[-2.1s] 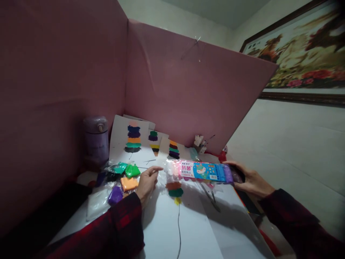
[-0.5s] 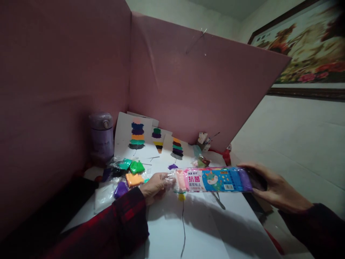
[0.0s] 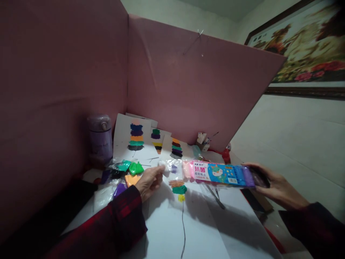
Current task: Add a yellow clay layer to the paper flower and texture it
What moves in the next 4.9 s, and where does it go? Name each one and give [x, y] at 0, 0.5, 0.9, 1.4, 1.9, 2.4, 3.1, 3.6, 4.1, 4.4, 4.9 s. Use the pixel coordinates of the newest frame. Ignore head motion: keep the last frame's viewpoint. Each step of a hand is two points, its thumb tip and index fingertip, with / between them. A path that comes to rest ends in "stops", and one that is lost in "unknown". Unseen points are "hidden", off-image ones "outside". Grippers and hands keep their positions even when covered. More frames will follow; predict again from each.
long clay multipack bag with blue label: [217, 173] [220, 167] [216, 171] [208, 178] [205, 179] [203, 181] [206, 174] [207, 177] [213, 169] [213, 168] [208, 168]
white clay packet: [163, 168] [153, 163] [144, 159] [144, 159] [144, 159] [144, 159] [144, 159] [144, 159] hidden hidden hidden
pale peach clay packet: [187, 170] [190, 158] [186, 165] [176, 175] [171, 177] [172, 179] [170, 172] [172, 177] [153, 167] [144, 163] [143, 163]
magenta clay packet: hidden hidden hidden hidden hidden hidden hidden hidden [196, 167] [197, 163] [191, 162]
red clay packet: hidden hidden hidden hidden hidden hidden hidden hidden hidden [212, 170] [205, 169]
yellow clay packet: hidden hidden hidden hidden hidden hidden hidden hidden hidden [219, 174] [212, 172]
right hand: [250, 182]/[243, 167] [250, 182]/[245, 166] [246, 183]/[240, 168] [242, 186]/[234, 169] [240, 189]/[231, 171] [239, 190]/[228, 172] [238, 187]/[231, 170] [237, 186]/[232, 170] [243, 185]/[239, 171] [243, 186]/[237, 172] [239, 186]/[231, 173]

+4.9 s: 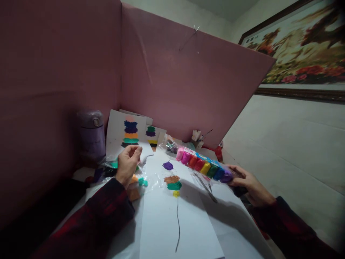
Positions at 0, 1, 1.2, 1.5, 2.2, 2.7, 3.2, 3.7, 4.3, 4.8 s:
long clay multipack bag with blue label: [202, 164] [194, 173] [193, 174] [189, 171] [190, 173] [196, 163] [193, 167] [189, 172] [185, 180] [185, 176]
light pink clay packet: [181, 153] [170, 169] [167, 171] [162, 169] [163, 172] [143, 156] [133, 152] [130, 153] stops
magenta clay packet: [186, 158] [176, 177] [174, 182] [175, 178] [177, 172] [179, 168] hidden hidden hidden [163, 181]
yellow clay packet: [205, 168] [200, 182] [199, 184] hidden hidden hidden hidden hidden hidden hidden
left hand: [142, 146]/[140, 149] [161, 167]/[161, 165] [164, 168]/[166, 167] [163, 169]/[166, 166] [163, 174]/[165, 167] [145, 157]/[141, 151] [135, 151]/[132, 148] [164, 173]/[165, 172] [166, 187]/[168, 177] [165, 183]/[168, 171]
right hand: [230, 181]/[224, 168] [230, 187]/[219, 168] [228, 186]/[219, 166] [225, 179]/[215, 161] [224, 179]/[216, 163] [225, 175]/[220, 160] unknown

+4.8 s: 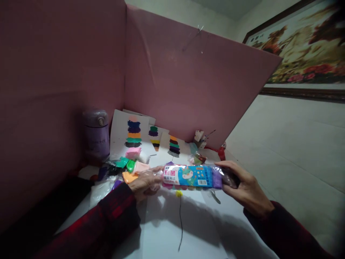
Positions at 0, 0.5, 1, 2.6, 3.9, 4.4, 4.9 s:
long clay multipack bag with blue label: [188, 176] [196, 170] [200, 163] [174, 133] [182, 164] [183, 176] [188, 176]
magenta clay packet: [166, 180] [165, 170] hidden [124, 162] stops
red-orange clay packet: hidden hidden hidden hidden [155, 155] [157, 164] [153, 162]
red clay packet: hidden hidden hidden hidden [161, 165] [164, 173] [168, 168]
left hand: [168, 182]/[170, 171] [161, 171]/[162, 166] unknown
right hand: [225, 183]/[214, 167] [229, 177]/[221, 163] [230, 174]/[226, 161] [198, 118]/[190, 111] [203, 173]/[201, 155] [204, 187]/[194, 172] [205, 190]/[196, 175]

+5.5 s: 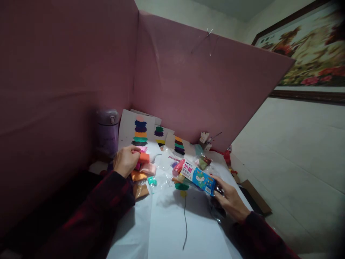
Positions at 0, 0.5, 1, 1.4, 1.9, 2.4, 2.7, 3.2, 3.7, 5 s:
long clay multipack bag with blue label: [198, 178] [194, 180] [192, 183] [190, 185] [194, 183] [204, 177] [203, 176] [196, 181] [189, 179] [184, 172]
red clay packet: [178, 168] [174, 171] [171, 175] [168, 176] [169, 172] [152, 159] [147, 165] [148, 174] [150, 184] [150, 184]
yellow clay packet: hidden hidden hidden hidden hidden [187, 174] [186, 173] [179, 178] [172, 179] [161, 165]
left hand: [139, 153]/[141, 150] [167, 172]/[169, 170] [170, 176]/[172, 176] [172, 186]/[174, 180] [172, 177]/[173, 171] [152, 157]/[154, 155] [146, 160]/[147, 160] [163, 170]/[164, 173] [168, 178]/[168, 176] [166, 170]/[166, 163]
right hand: [215, 192]/[207, 177] [213, 191]/[204, 176] [212, 191]/[203, 177] [210, 191]/[201, 178] [213, 190]/[205, 176] [222, 189]/[214, 175] [218, 189]/[212, 175] [212, 188]/[205, 175] [206, 188]/[199, 175] [202, 181]/[194, 173]

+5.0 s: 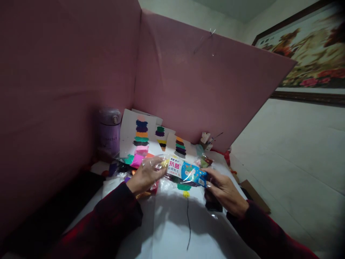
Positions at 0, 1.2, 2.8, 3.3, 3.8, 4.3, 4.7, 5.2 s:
long clay multipack bag with blue label: [187, 173] [223, 159] [208, 151] stops
yellow clay packet: [164, 165] [143, 156] [149, 170] [154, 171] [164, 175] [182, 178] [189, 184] [191, 199]
left hand: [170, 171]/[169, 164] [144, 152]/[141, 154] [151, 163]/[155, 163] [157, 163]/[159, 162] [169, 165]/[167, 164] [186, 171]/[181, 170] [194, 183]/[186, 179] [198, 201]/[191, 193]
right hand: [205, 182]/[197, 174] [229, 177]/[223, 171] [217, 156]/[217, 149] unknown

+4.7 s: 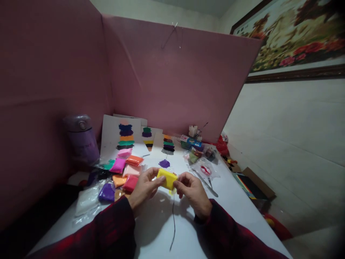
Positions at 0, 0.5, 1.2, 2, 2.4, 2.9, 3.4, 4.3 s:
yellow clay packet: [167, 179] [169, 195] [167, 192] stops
left hand: [169, 177]/[165, 174] [175, 195]/[170, 188] [164, 198]/[170, 183] [160, 196]/[171, 177] [163, 199]/[172, 180] [164, 201]/[172, 182] [163, 200]/[172, 181] [162, 198]/[170, 180]
right hand: [172, 180]/[178, 183] [177, 182]/[181, 186] [176, 186]/[175, 190] [174, 192]/[174, 194] [176, 187]/[174, 194] [175, 191]/[174, 193] [175, 188]/[175, 194] [173, 191]/[175, 196]

